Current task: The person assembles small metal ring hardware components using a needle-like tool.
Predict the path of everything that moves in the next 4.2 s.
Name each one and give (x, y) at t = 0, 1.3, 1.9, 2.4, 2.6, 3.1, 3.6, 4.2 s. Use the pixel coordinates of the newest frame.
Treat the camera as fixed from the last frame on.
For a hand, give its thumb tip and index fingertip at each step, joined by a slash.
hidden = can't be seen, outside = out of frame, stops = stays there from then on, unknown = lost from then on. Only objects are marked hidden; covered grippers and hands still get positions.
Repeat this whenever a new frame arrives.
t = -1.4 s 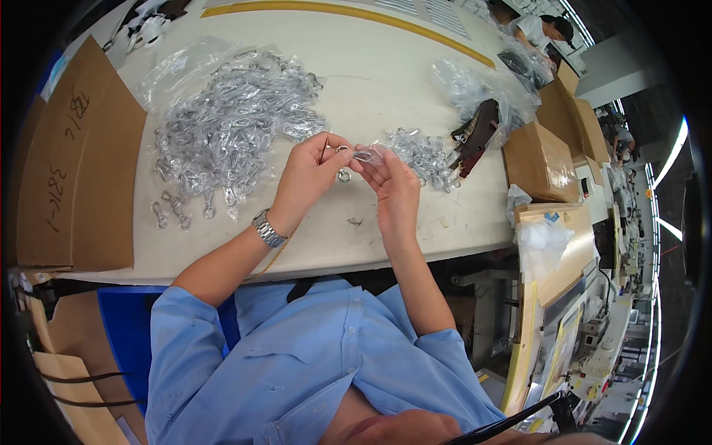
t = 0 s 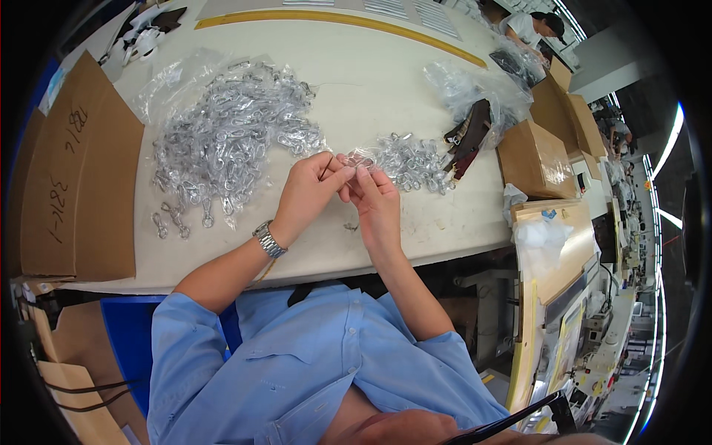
yellow-handled needle tool: (326, 168) hidden hidden (282, 121) (270, 107) (287, 119) (308, 135) (314, 153)
metal clasp in clear sleeve: (356, 161) (353, 186) (355, 192) hidden hidden hidden hidden hidden
metal clasp in clear sleeve: hidden hidden hidden hidden hidden (318, 147) (333, 153) (348, 155)
left hand: (350, 170)/(346, 178) (341, 171)/(350, 159) (353, 195)/(362, 194) (302, 126)/(309, 127) (281, 108)/(291, 109) (296, 116)/(301, 113) (327, 143)/(322, 145) (339, 148)/(336, 159)
right hand: (365, 166)/(348, 160) (361, 196)/(351, 202) (359, 198)/(348, 201) (400, 154)/(399, 130) (302, 149)/(297, 134) (326, 139)/(329, 139) (343, 147)/(339, 150) (362, 142)/(360, 144)

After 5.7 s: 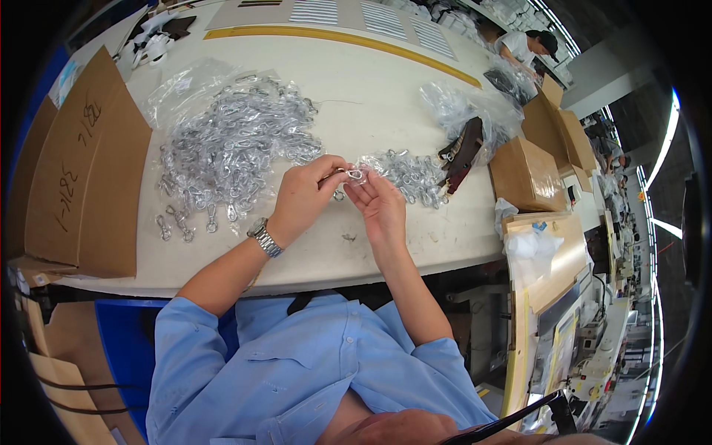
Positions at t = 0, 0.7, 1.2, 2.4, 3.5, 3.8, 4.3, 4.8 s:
yellow-handled needle tool: (326, 178) (324, 162) (345, 173) (343, 184) (302, 148) (291, 139) (299, 147) (331, 178)
metal clasp in clear sleeve: (355, 175) (358, 178) (350, 199) (375, 186) hidden hidden hidden hidden
metal clasp in clear sleeve: hidden hidden hidden hidden (300, 148) (317, 157) (337, 159) (343, 202)
left hand: (344, 175)/(345, 168) (348, 167)/(344, 169) (348, 183)/(347, 180) (346, 183)/(354, 178) (284, 122)/(297, 123) (306, 132)/(309, 133) (319, 148)/(308, 154) (348, 185)/(331, 196)
right hand: (375, 171)/(362, 168) (374, 174)/(362, 171) (351, 197)/(346, 199) (381, 187)/(371, 186) (306, 159)/(311, 152) (324, 158)/(327, 155) (339, 166)/(333, 161) (341, 195)/(331, 198)

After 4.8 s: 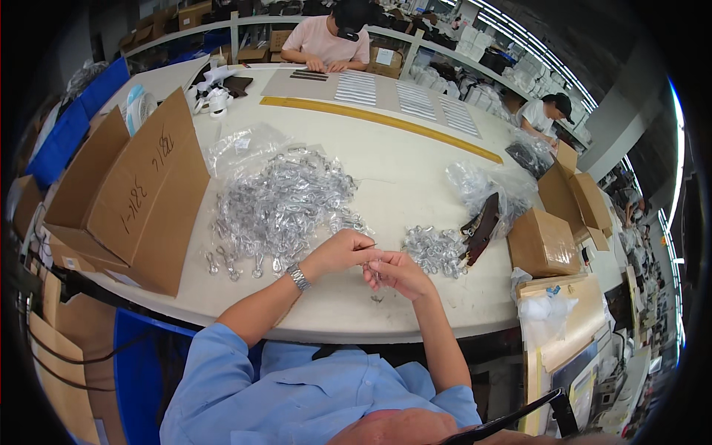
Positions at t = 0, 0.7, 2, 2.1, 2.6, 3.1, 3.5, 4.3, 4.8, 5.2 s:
yellow-handled needle tool: (366, 247) (366, 241) (366, 246) (365, 239) (353, 227) (358, 235) (361, 235) (367, 234) hidden hidden
metal clasp in clear sleeve: (374, 268) (374, 239) (382, 251) (380, 245) (378, 241) (381, 240) (381, 239) (367, 240) (359, 241) (362, 252)
left hand: (379, 254)/(365, 262) (380, 243)/(377, 249) (380, 255)/(379, 261) (379, 251)/(378, 256) (371, 230)/(372, 234) (372, 238)/(375, 232) (379, 243)/(384, 235) (369, 242)/(362, 241) (351, 231)/(354, 235) (354, 256)/(360, 260)
right hand: (373, 262)/(364, 264) (390, 234)/(376, 233) (398, 246)/(384, 243) (403, 245)/(388, 242) (402, 240)/(388, 239) (399, 239)/(385, 236) (386, 239)/(376, 238) (370, 253)/(366, 249) (371, 240)/(370, 253) (367, 251)/(364, 260)

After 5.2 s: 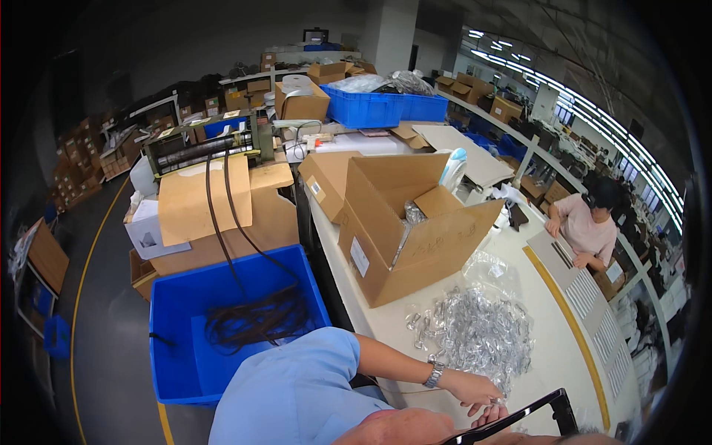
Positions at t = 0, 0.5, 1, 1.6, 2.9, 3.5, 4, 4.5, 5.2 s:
yellow-handled needle tool: hidden hidden (485, 370) hidden (488, 383) (484, 392) (483, 393) (479, 378) (480, 393)
metal clasp in clear sleeve: hidden hidden hidden (497, 378) (490, 401) (490, 406) (491, 409) (487, 400) (492, 409)
left hand: (489, 403)/(487, 408) (491, 397)/(493, 399) (489, 374)/(488, 374) (498, 374)/(501, 369) (494, 396)/(488, 403) (488, 409)/(485, 414) (487, 408)/(484, 412) (491, 394)/(489, 400) (489, 403)/(497, 397)
right hand: (496, 407)/(487, 411) (507, 443)/(517, 438) (483, 400)/(493, 400) (494, 390)/(496, 388) (503, 404)/(500, 403) (502, 406)/(495, 401) (500, 414)/(491, 408) stops

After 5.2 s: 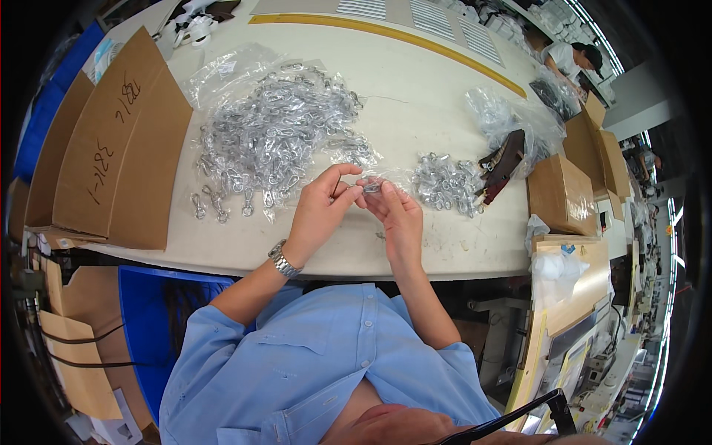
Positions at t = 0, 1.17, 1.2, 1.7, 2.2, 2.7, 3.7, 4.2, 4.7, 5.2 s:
yellow-handled needle tool: (337, 188) (328, 202) (327, 202) hidden hidden hidden (309, 170) (328, 186) (346, 201) (352, 208)
metal clasp in clear sleeve: (370, 187) (357, 216) (358, 216) (355, 216) (361, 212) hidden hidden hidden hidden hidden
metal clasp in clear sleeve: hidden hidden hidden hidden hidden hidden (345, 200) (354, 220) (364, 198) (372, 210)
left hand: (358, 187)/(361, 171) (361, 207)/(358, 209) (359, 208)/(357, 210) (333, 212)/(346, 197) (352, 217)/(363, 209) (289, 195)/(285, 184) (324, 170)/(327, 184) (357, 201)/(351, 205) (366, 211)/(365, 222) (369, 219)/(374, 225)
right hand: (388, 185)/(373, 180) (363, 210)/(349, 224) (364, 210)/(350, 226) (364, 219)/(354, 233) (364, 217)/(351, 226) (447, 188)/(458, 167) (360, 198)/(357, 197) (352, 218)/(345, 220) (377, 192)/(356, 190) (388, 200)/(368, 197)

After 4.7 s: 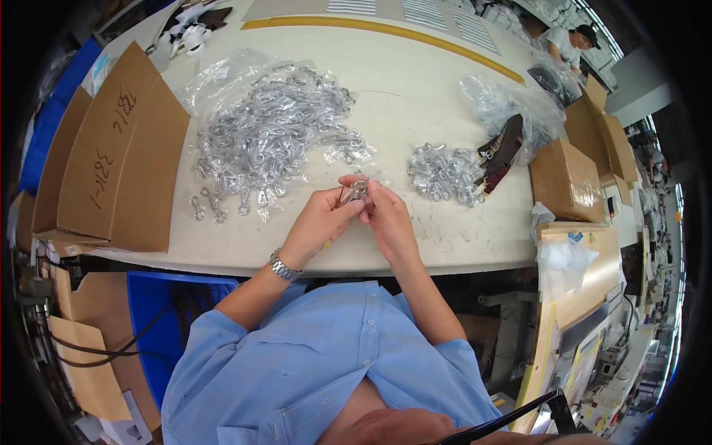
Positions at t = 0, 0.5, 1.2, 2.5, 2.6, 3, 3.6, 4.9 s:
yellow-handled needle tool: (340, 196) (346, 202) (318, 195) (333, 204) (333, 202) (334, 199) (326, 218) (329, 195)
metal clasp in clear sleeve: (358, 191) (366, 203) (359, 199) (368, 196) (367, 201) (356, 218) (354, 231) hidden
left hand: (360, 205)/(361, 216) (363, 212)/(369, 218) (349, 200)/(354, 200) (356, 202)/(356, 210) (351, 199)/(352, 210) (357, 214)/(357, 217) (354, 229)/(358, 227) (333, 203)/(341, 190)
right hand: (370, 185)/(349, 184) (382, 192)/(362, 190) (396, 190)/(373, 192) (372, 200)/(359, 189) (373, 200)/(362, 187) (358, 220)/(347, 196) (365, 232)/(351, 248) (422, 183)/(425, 176)

